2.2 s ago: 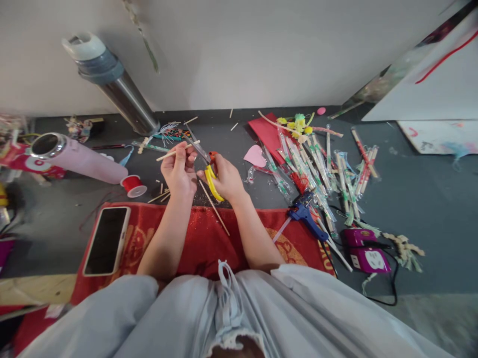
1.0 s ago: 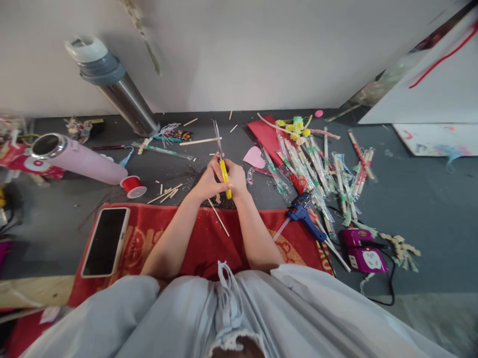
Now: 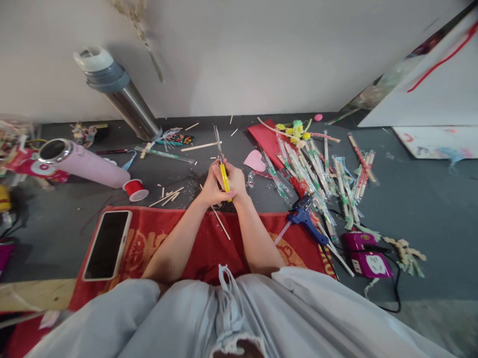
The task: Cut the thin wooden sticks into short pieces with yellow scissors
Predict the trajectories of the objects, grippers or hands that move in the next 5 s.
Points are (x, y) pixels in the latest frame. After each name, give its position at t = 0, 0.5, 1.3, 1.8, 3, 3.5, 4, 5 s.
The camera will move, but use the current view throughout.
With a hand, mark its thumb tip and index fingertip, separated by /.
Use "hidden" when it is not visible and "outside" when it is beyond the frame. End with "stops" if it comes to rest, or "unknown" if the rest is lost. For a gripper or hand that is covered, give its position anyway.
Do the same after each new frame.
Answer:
yellow and red handled scissors: (223, 165) (214, 169) (207, 171) (207, 171) (224, 166) (223, 165) (213, 168) (214, 166)
thin wooden stick: (201, 146) (189, 155) (176, 160) (178, 160) (203, 146) (202, 145) (188, 157) (189, 153)
left hand: (234, 195)/(224, 159) (204, 159)/(200, 147) (187, 149)/(190, 157) (189, 151)/(193, 157) unknown
right hand: (212, 165)/(216, 172) (204, 173)/(213, 177) (193, 179)/(206, 170) (192, 179)/(205, 170) (212, 165)/(214, 176) (212, 164)/(215, 175) (200, 173)/(212, 170) (202, 171)/(214, 164)

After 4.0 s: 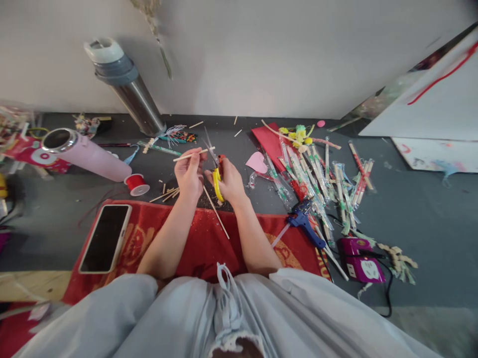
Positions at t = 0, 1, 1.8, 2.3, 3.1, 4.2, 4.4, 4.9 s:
yellow and red handled scissors: (217, 167) (218, 165) (220, 166) (220, 166) (217, 169) (215, 170) (219, 169) (233, 162)
thin wooden stick: (193, 154) (195, 150) (198, 154) (199, 155) (199, 155) (198, 157) (202, 151) (215, 142)
left hand: (196, 151)/(198, 151) (194, 143)/(205, 152) (201, 156)/(207, 164) (201, 157)/(207, 164) (198, 160)/(204, 164) (198, 161)/(200, 170) (198, 155)/(202, 151) (244, 186)/(229, 154)
right hand: (204, 171)/(215, 168) (206, 169)/(218, 162) (207, 175)/(221, 160) (206, 175)/(220, 161) (206, 171)/(217, 170) (204, 174)/(216, 175) (207, 168)/(217, 174) (223, 159)/(225, 173)

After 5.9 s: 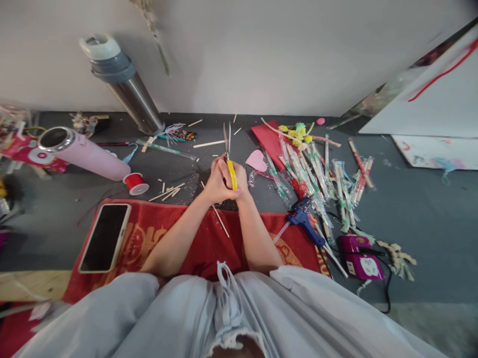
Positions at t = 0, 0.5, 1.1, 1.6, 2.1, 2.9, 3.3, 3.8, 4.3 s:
yellow and red handled scissors: (229, 161) (227, 161) (219, 164) (219, 164) (219, 165) (218, 166) (217, 167) (230, 160) (228, 161)
thin wooden stick: (210, 144) (208, 146) (198, 153) (199, 153) (199, 153) (201, 153) (201, 153) (212, 141) (209, 143)
left hand: (242, 191)/(228, 157) (210, 162)/(211, 155) (199, 155)/(204, 157) (202, 153)/(207, 157) (201, 154)/(208, 157) (201, 156)/(208, 158) (202, 156)/(208, 154) (232, 180)/(220, 153) (233, 193)/(228, 154)
right hand: (218, 161)/(219, 173) (217, 160)/(226, 164) (207, 168)/(221, 160) (206, 169)/(220, 161) (206, 170)/(219, 161) (206, 172)/(219, 163) (207, 169)/(217, 167) (220, 157)/(223, 168) (217, 158)/(220, 168)

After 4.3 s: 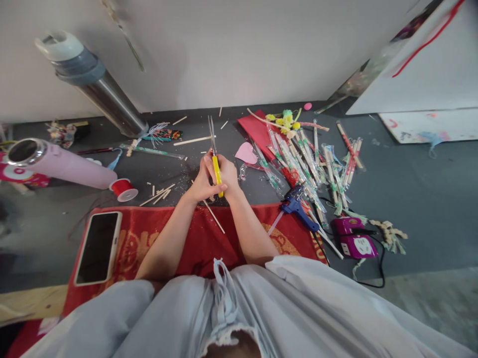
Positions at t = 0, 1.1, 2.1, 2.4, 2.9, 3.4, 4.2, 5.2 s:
yellow and red handled scissors: (215, 158) (213, 158) (203, 162) (204, 162) (205, 163) (204, 163) (215, 157) (220, 154)
thin wooden stick: (193, 141) (191, 141) (183, 152) (185, 152) (185, 151) (185, 151) (193, 139) (198, 136)
left hand: (223, 189)/(215, 151) (221, 189)/(215, 151) (189, 156)/(193, 157) (189, 153)/(195, 159) (189, 152)/(194, 155) (186, 154)/(194, 154) (198, 162)/(198, 151) (235, 191)/(218, 150)
right hand: (203, 155)/(208, 166) (202, 157)/(208, 165) (194, 166)/(207, 159) (195, 166)/(207, 159) (194, 167)/(208, 158) (193, 166)/(207, 159) (203, 154)/(209, 168) (207, 153)/(208, 167)

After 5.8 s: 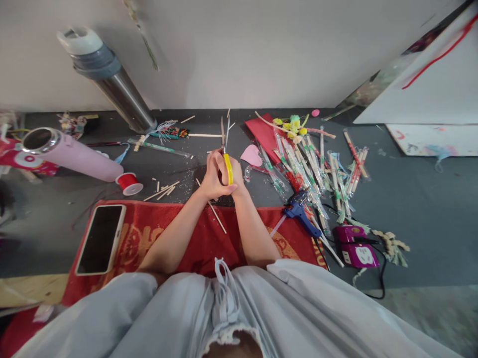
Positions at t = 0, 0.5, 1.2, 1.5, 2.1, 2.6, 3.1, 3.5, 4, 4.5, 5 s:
yellow and red handled scissors: (226, 155) (220, 155) (215, 162) (215, 162) (213, 161) (214, 163) (215, 163) (215, 162) (216, 162) (230, 153) (229, 154)
thin wooden stick: (206, 135) (200, 143) (195, 151) (195, 152) (197, 154) (197, 153) (197, 153) (197, 153) (198, 149) (212, 134) (209, 137)
left hand: (236, 192)/(223, 151) (207, 163)/(205, 152) (197, 155)/(202, 160) (198, 155)/(199, 165) (201, 152)/(205, 160) (200, 154)/(205, 158) (201, 153)/(205, 158) (201, 154)/(205, 159) (200, 155)/(204, 153) (236, 187)/(223, 149) (241, 195)/(227, 148)
right hand: (214, 152)/(213, 165) (209, 157)/(221, 159) (204, 168)/(217, 156) (203, 171)/(217, 157) (200, 170)/(216, 155) (203, 170)/(218, 155) (204, 170)/(218, 156) (203, 170)/(218, 157) (205, 164)/(217, 162) (221, 150)/(220, 164) (216, 153)/(217, 163)

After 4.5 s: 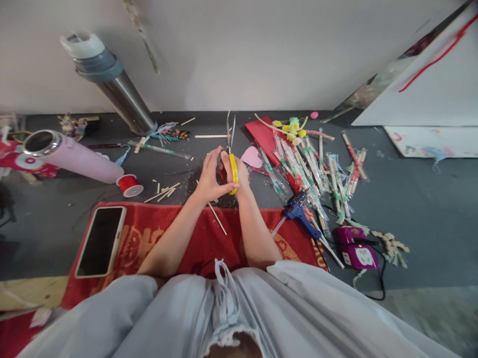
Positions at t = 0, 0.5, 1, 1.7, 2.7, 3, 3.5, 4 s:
yellow and red handled scissors: (231, 155) (229, 156) (229, 155) (229, 155) (215, 162) stops
thin wooden stick: (212, 136) (210, 139) (209, 138) (209, 136) (195, 152) (193, 151) (196, 152) (197, 152)
left hand: (236, 189)/(224, 150) (241, 197)/(227, 150) (240, 195)/(225, 150) (239, 195)/(226, 149) (197, 152)/(200, 156) (196, 149)/(198, 153) (199, 150)/(202, 153) (200, 152)/(204, 155)
right hand: (221, 152)/(220, 166) (216, 155)/(217, 165) (217, 155)/(216, 164) (217, 154)/(217, 164) (203, 166)/(217, 158) stops

